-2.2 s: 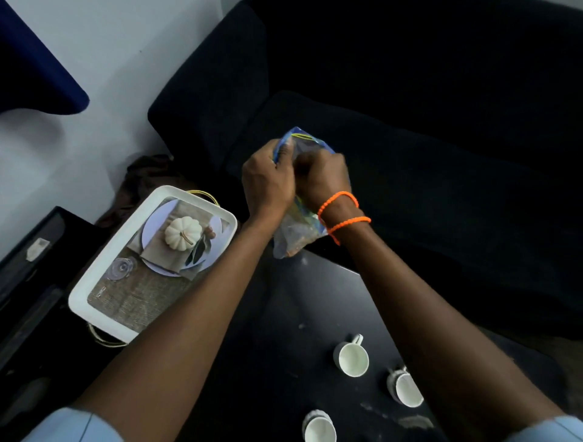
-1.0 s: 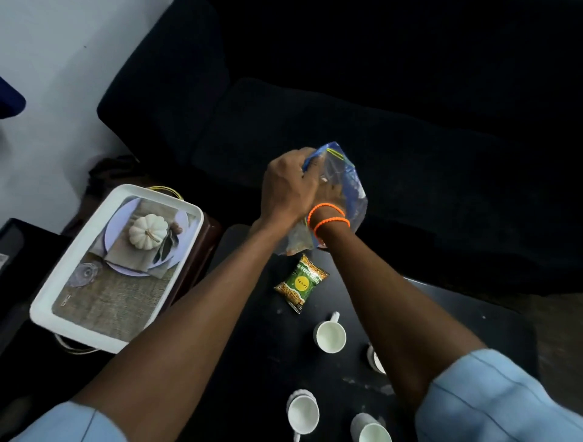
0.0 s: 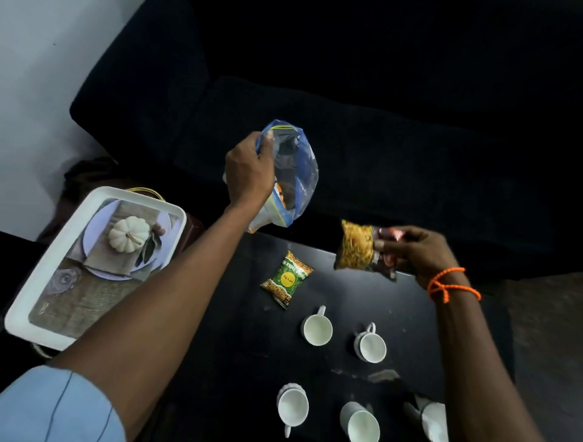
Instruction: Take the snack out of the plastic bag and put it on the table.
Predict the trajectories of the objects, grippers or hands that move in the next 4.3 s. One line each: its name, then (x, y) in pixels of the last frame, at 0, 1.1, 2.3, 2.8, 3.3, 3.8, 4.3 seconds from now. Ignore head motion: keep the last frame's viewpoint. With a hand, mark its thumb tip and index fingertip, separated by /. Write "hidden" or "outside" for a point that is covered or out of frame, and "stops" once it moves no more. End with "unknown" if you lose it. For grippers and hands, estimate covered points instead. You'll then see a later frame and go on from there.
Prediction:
clear zip bag with blue seal: (286, 175) (367, 212) (424, 205) (473, 260) outside outside hidden
brown and yellow snack packet: (368, 249) (349, 280) stops
orange snack packet with white back: (277, 195) hidden (390, 296) stops
left hand: (266, 132)/(269, 156) (344, 169)/(342, 169) (416, 172)/(423, 189) (513, 212)/(498, 203) outside outside outside
right hand: (376, 248)/(381, 235) (336, 196)/(333, 191) (470, 219)/(427, 213) (481, 249)/(486, 245) outside outside outside

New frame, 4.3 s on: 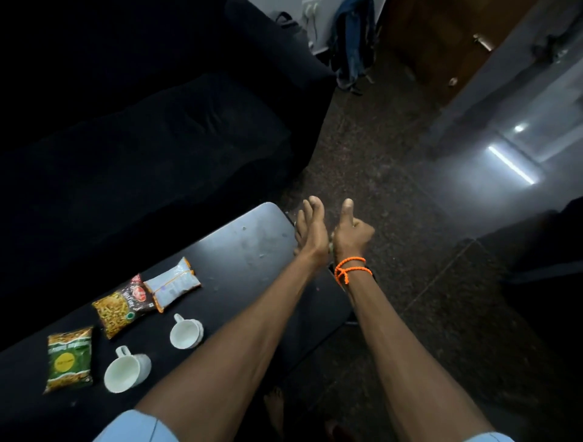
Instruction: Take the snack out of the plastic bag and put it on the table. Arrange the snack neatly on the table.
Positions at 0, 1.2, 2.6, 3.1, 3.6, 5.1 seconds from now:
green snack packet: (68, 360) (68, 360) (69, 356) (82, 336) stops
brown and yellow snack packet: (123, 306) (123, 306) (107, 314) (118, 313) (125, 309) (140, 303)
orange snack packet with white back: (172, 284) (172, 284) (172, 284) (172, 284) (172, 284) (183, 274)
left hand: (318, 196)/(307, 203) (315, 214)/(314, 230) (75, 361)/(28, 351) (83, 334)/(57, 334) (88, 327)/(48, 318) (141, 306)/(136, 286)
right hand: (350, 198)/(333, 233) (352, 247)/(364, 249) (122, 328)/(95, 295) (111, 311)/(119, 279) (113, 298)/(139, 276) (181, 267)/(182, 252)

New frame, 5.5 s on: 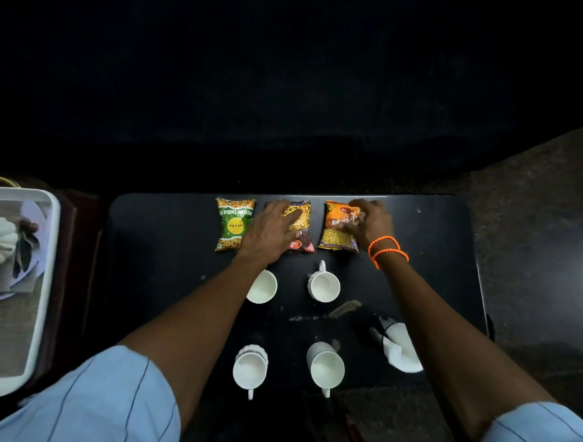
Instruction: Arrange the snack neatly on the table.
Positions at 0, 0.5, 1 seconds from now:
right hand: (339, 228)/(350, 208) (343, 243)/(342, 218) (339, 232)/(345, 205)

